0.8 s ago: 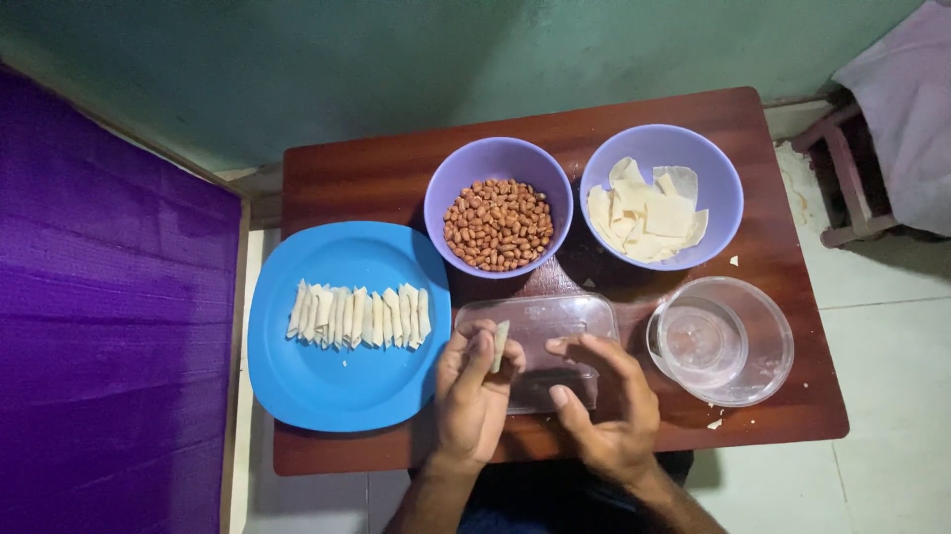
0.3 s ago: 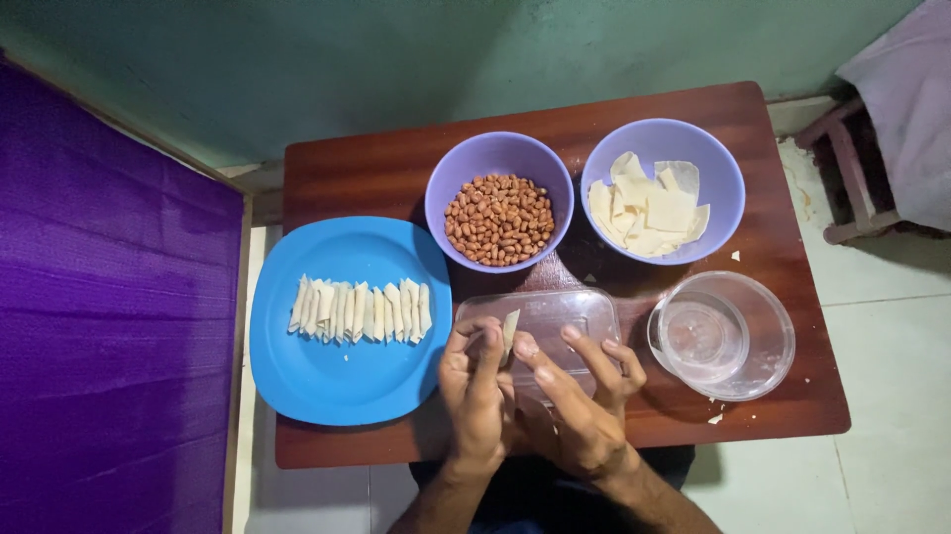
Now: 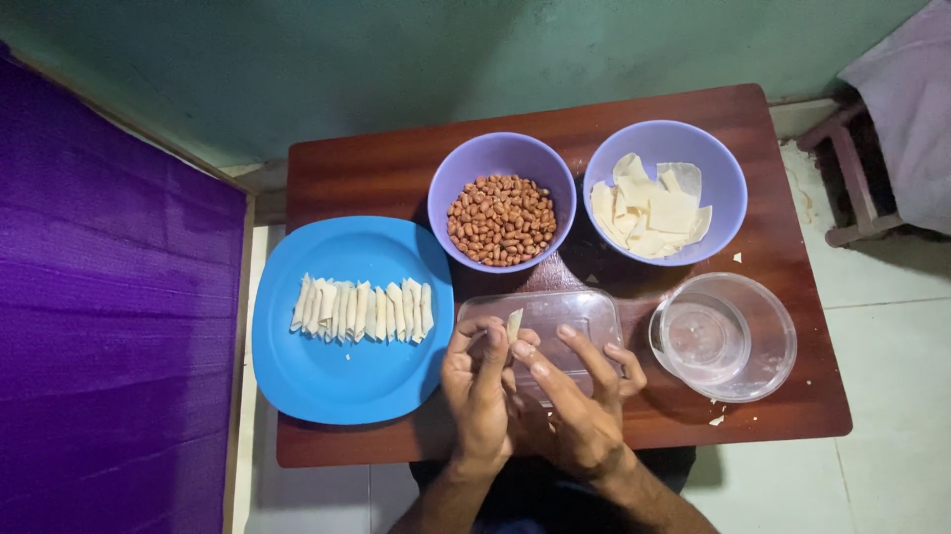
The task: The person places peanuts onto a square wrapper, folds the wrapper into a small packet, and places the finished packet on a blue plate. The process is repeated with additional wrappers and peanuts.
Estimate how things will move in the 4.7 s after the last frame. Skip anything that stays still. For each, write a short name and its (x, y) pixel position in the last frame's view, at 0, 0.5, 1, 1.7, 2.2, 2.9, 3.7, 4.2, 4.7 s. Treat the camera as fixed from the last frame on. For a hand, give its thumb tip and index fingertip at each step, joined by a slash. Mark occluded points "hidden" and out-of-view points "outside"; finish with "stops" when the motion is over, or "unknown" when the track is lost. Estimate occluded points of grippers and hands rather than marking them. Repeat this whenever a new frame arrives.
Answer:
small rolled wrapper packet: (511, 334) (515, 330) (515, 329) (518, 331) (518, 334) (523, 337) (522, 344) (516, 354) (532, 353)
left hand: (500, 331)/(501, 329) (500, 329)/(510, 329) (501, 333)/(503, 328) (504, 336)/(507, 335) (507, 343)/(505, 332) (518, 349)/(511, 335) (508, 346)/(528, 325) (496, 355)/(521, 340) (535, 367)/(533, 352)
right hand: (522, 397)/(536, 371) (517, 383)/(538, 365) (518, 398)/(534, 370) (534, 401)/(552, 369) (522, 415)/(540, 368) (540, 418)/(568, 372) (683, 368)/(733, 331) (703, 388)/(727, 366) (546, 430)/(577, 432)

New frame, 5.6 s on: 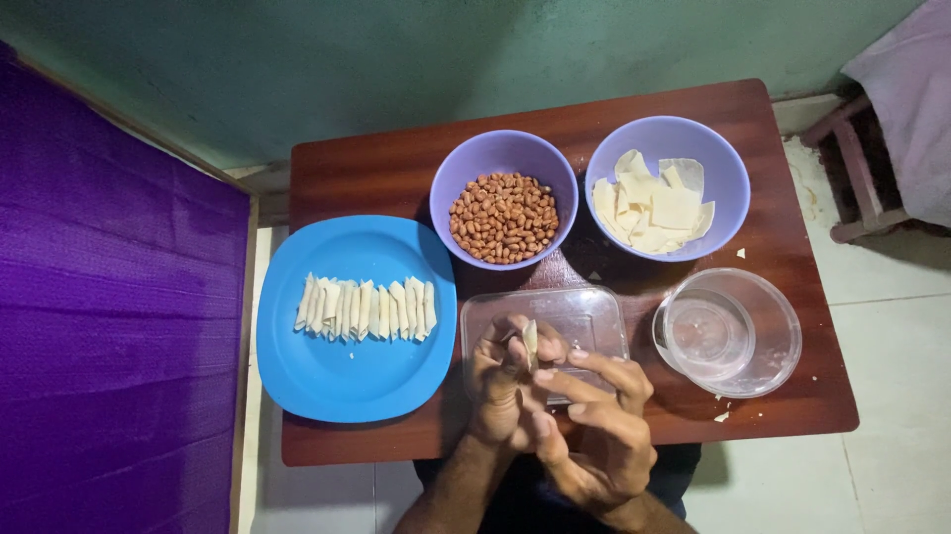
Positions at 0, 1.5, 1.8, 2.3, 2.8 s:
small rolled wrapper packet: (530, 344) (555, 352) (544, 356) (548, 341) (544, 344)
left hand: (520, 349)/(522, 333) (546, 373)/(547, 360) (537, 356)/(537, 344) (534, 360)/(538, 345) (524, 357)/(528, 338)
right hand: (543, 414)/(579, 417) (557, 365)/(591, 350) (563, 357)/(577, 341) (546, 356)/(574, 336) (545, 358)/(566, 334)

